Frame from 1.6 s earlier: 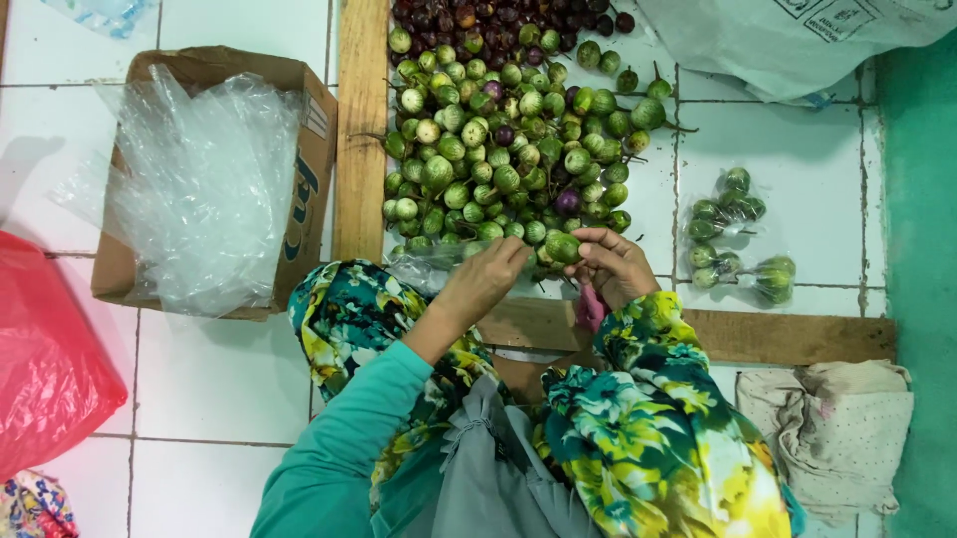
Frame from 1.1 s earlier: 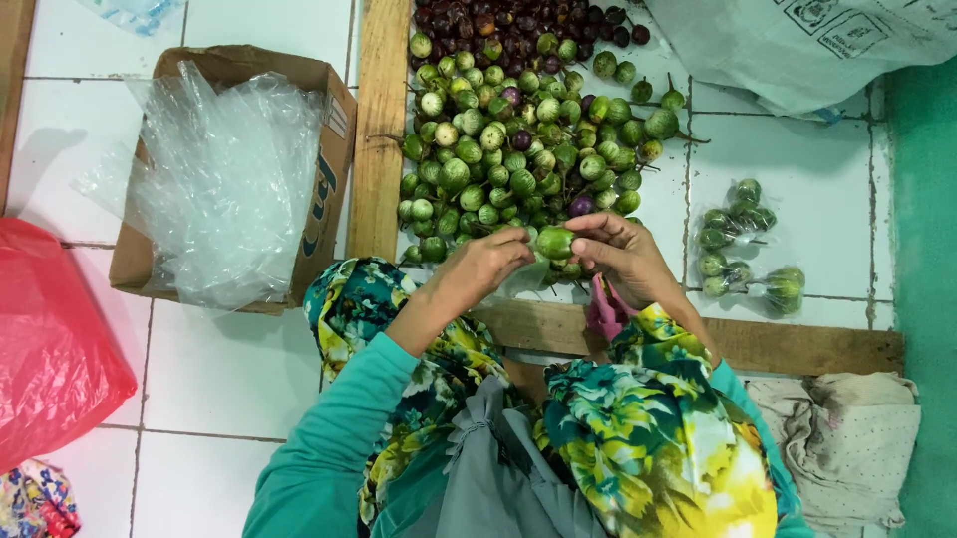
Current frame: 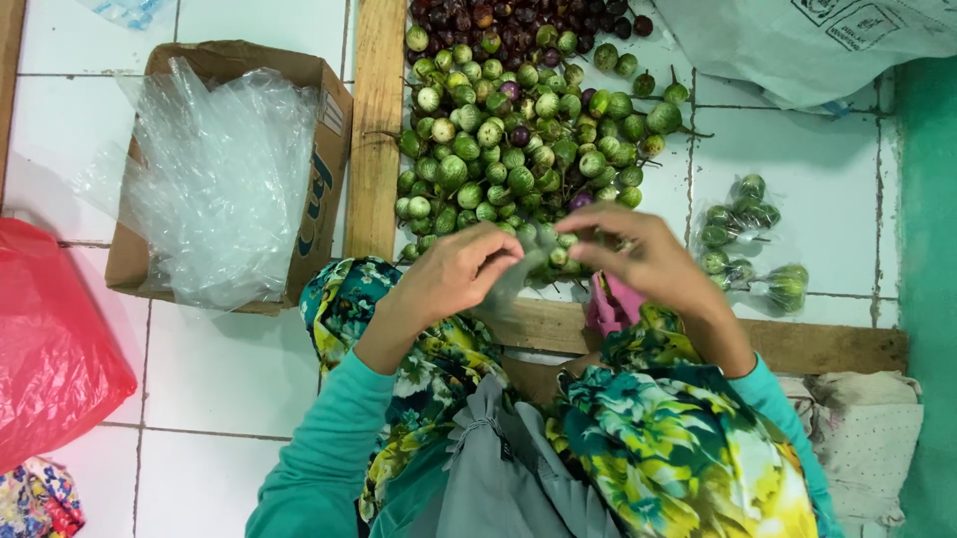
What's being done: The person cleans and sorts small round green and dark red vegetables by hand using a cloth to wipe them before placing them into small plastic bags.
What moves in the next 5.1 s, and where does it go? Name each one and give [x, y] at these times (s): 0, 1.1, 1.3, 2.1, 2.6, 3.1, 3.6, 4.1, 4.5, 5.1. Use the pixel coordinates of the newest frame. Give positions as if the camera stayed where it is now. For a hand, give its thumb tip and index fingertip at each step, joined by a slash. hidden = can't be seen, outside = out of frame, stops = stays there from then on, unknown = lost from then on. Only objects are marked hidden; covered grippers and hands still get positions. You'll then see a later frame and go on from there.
pink and yellow cloth: [613, 302] [609, 317] [620, 310] [628, 262] [617, 262] [613, 274] [596, 262] [610, 247] [643, 266] [611, 298]
small clear plastic bag: [513, 275] [490, 229] stops
round green eggplant: hidden hidden hidden [562, 255] [569, 266] [588, 279] [582, 268] [575, 256] [570, 245] [581, 272]
left hand: [512, 260]/[516, 251] [532, 255]/[538, 236] [555, 250]/[554, 220] [551, 247]/[565, 236] [560, 256]/[565, 241] [590, 288]/[593, 269] [564, 274]/[575, 263] [579, 259]/[589, 251] [580, 261]/[569, 219] [585, 273]/[586, 231]
right hand: [573, 254]/[559, 226] [614, 338]/[609, 309] [642, 328]/[642, 305] [636, 266]/[637, 230] [628, 263]/[632, 226] [634, 255]/[635, 246] [577, 289]/[591, 232] [593, 270]/[601, 233] [689, 253]/[660, 241] [608, 288]/[605, 271]

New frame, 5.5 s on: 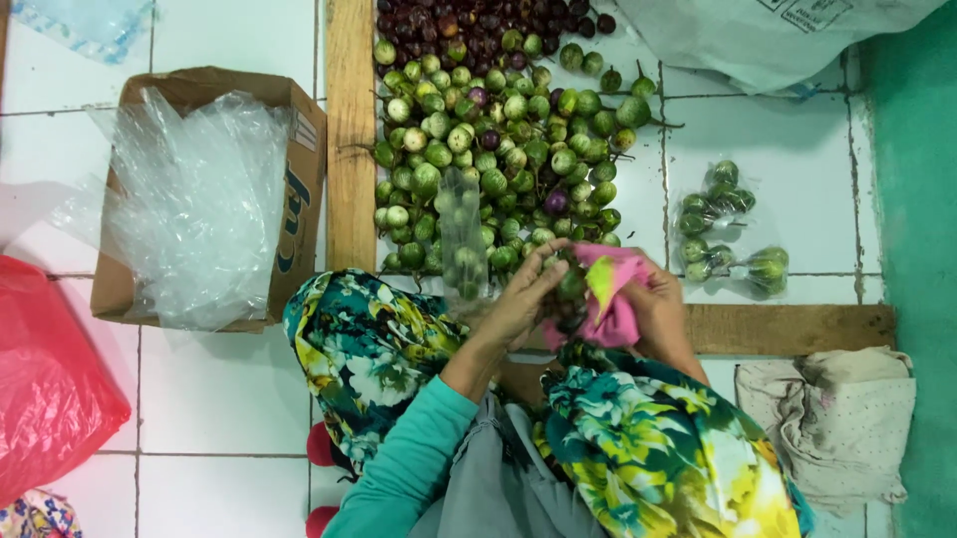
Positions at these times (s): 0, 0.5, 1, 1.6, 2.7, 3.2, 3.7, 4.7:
pink and yellow cloth: [606, 296] [609, 281] [587, 280] [546, 280] [546, 280] [595, 274] [599, 274] [571, 164]
small clear plastic bag: [462, 238] [462, 238] [457, 203] [449, 246] [455, 246] [492, 238] stops
round green eggplant: [568, 282] [508, 277] [492, 244] [445, 185] hidden hidden hidden hidden
left hand: [560, 261]/[566, 241] [495, 256]/[515, 251] [455, 222]/[481, 212] [436, 212]/[436, 206] [430, 221]/[436, 201] [597, 335]/[611, 326] [517, 257]/[524, 243] [523, 197]/[542, 188]
right hand: [617, 278]/[609, 263] [612, 301]/[624, 266] [513, 240]/[504, 225] [446, 172]/[461, 165] [521, 179]/[511, 167] [594, 297]/[601, 262] [619, 293]/[617, 266] [619, 132]/[616, 98]

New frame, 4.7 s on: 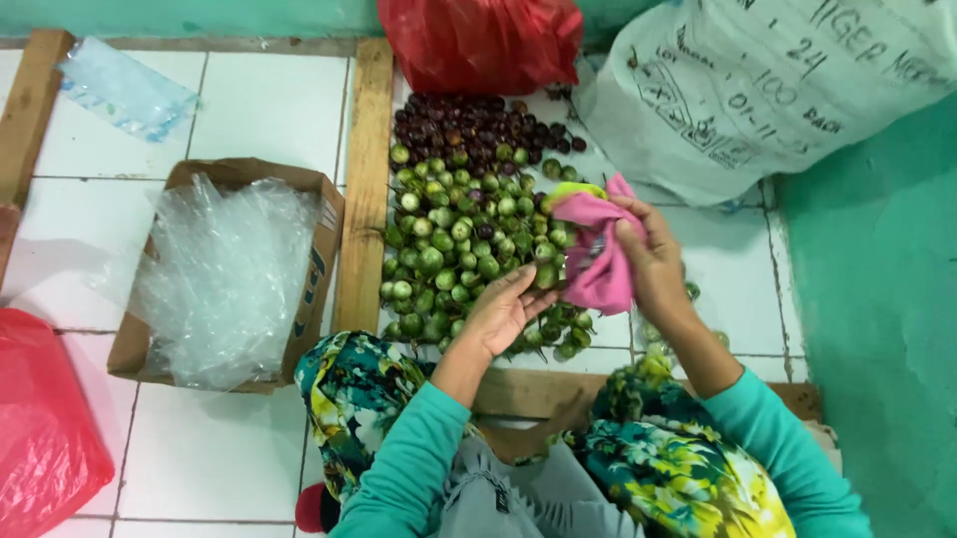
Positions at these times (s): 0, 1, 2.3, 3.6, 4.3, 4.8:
pink and yellow cloth: [595, 248] [535, 219] [544, 224] [585, 364] [555, 365] [555, 365]
small clear plastic bag: [499, 307] [499, 307] [499, 307] [499, 307] [495, 311] [482, 321]
pale green round eggplant: [544, 275] [527, 258] [530, 267] [465, 290] [518, 271] [498, 282]
left hand: [530, 272]/[546, 266] [521, 259]/[532, 245] [547, 279]/[491, 219] [477, 298]/[431, 254] [520, 291]/[499, 236] [485, 301]/[487, 298]
right hand: [618, 225]/[614, 199] [547, 208]/[547, 184] [555, 206]/[559, 188] [563, 360]/[551, 340] [524, 270]/[521, 265] [500, 282]/[509, 280]

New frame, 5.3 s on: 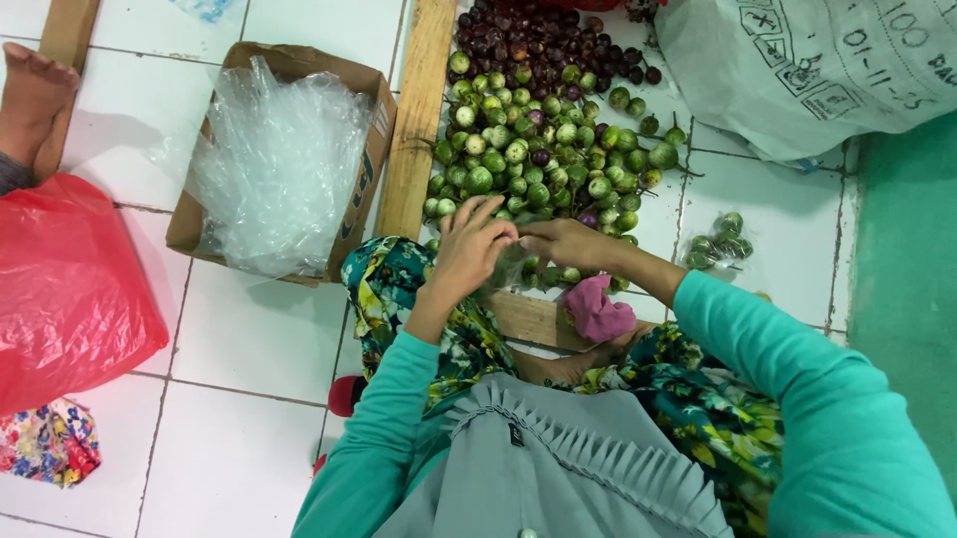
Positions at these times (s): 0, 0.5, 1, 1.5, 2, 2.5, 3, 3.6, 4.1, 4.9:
small clear plastic bag: [511, 262] [550, 243] [595, 209] [600, 211] [590, 237] [574, 258] [560, 277] [559, 291] [546, 275] [545, 268]
left hand: [506, 241]/[507, 240] [513, 249]/[501, 191] [576, 298]/[585, 250] [586, 294]/[589, 216] [590, 302]/[591, 236] [600, 294]/[597, 258] [576, 297]/[596, 273] [578, 317]/[586, 322] [555, 279]/[560, 296] [545, 274]/[557, 289]
right hand: [522, 244]/[515, 236] [550, 249]/[541, 244] [635, 171]/[624, 162] [640, 190]/[631, 175] [614, 253]/[590, 229] [591, 263]/[573, 240] [612, 265]/[599, 254] [575, 255]/[569, 246] [583, 239]/[568, 196] [594, 207]/[581, 190]

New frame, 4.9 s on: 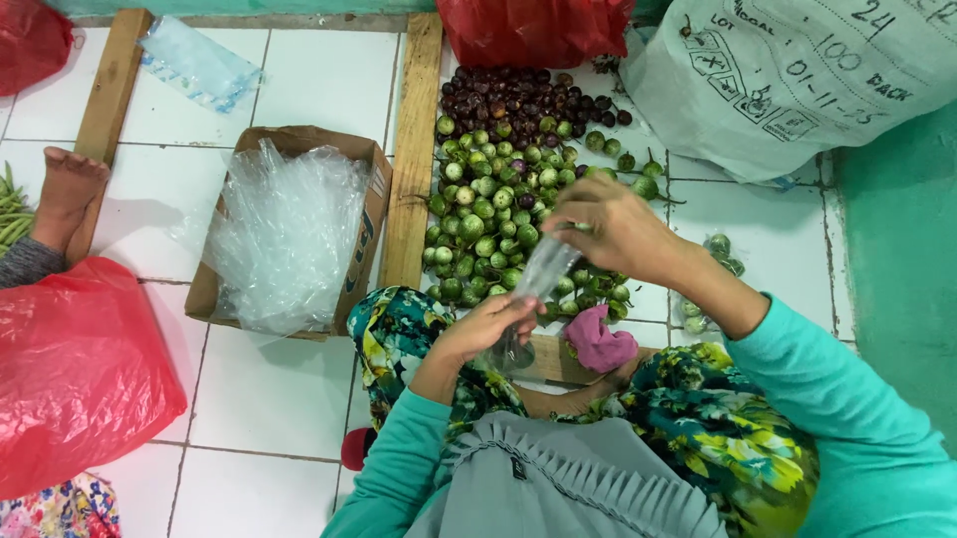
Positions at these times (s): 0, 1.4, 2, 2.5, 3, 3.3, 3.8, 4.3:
small clear plastic bag: [528, 299] [502, 329] [492, 357] [510, 322] [517, 293] [522, 287] [534, 289] [528, 278]
left hand: [531, 304]/[544, 318] [522, 315]/[512, 329] [521, 308]/[517, 332] [517, 315]/[535, 297] [519, 268]/[525, 247] [520, 259]/[514, 250] [533, 280]/[520, 274] [517, 254]/[512, 253]
right hand: [562, 239]/[549, 224] [560, 276]/[547, 271] [538, 309]/[500, 288] [534, 298]/[527, 293] [527, 266]/[533, 272] [526, 281]/[525, 265] [540, 269]/[534, 263] [532, 258]/[531, 247]

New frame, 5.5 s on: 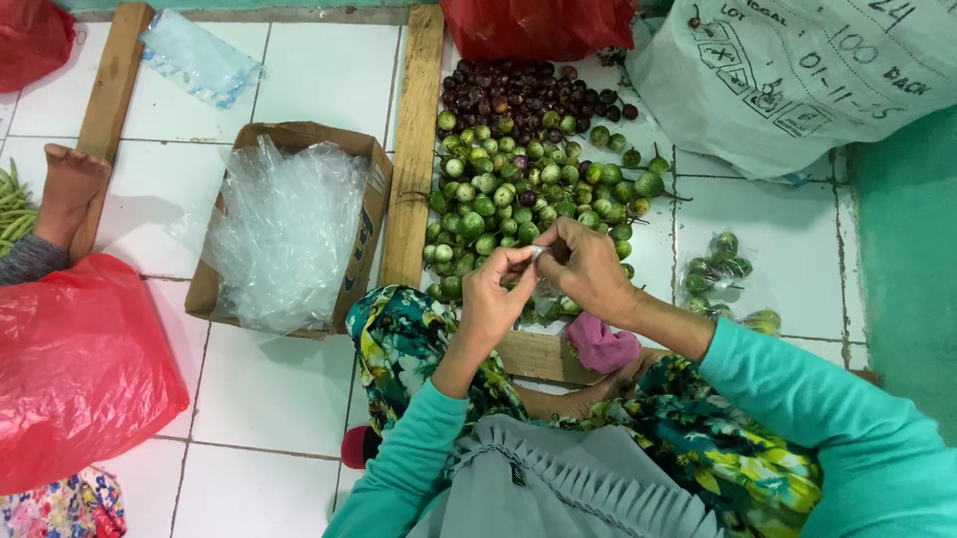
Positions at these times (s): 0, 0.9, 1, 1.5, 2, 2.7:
small clear plastic bag: [537, 281] [737, 270] [750, 277] [743, 321] [702, 304] hidden
left hand: [535, 266]/[532, 250] [727, 268]/[746, 242] [732, 288]/[759, 259] [719, 324]/[756, 301] [671, 312]/[693, 292] [445, 255]/[452, 241]
right hand: [543, 255]/[546, 246] [752, 252]/[751, 237] [769, 267]/[767, 246] [757, 313]/[767, 305] [715, 298]/[728, 284] [483, 255]/[469, 236]

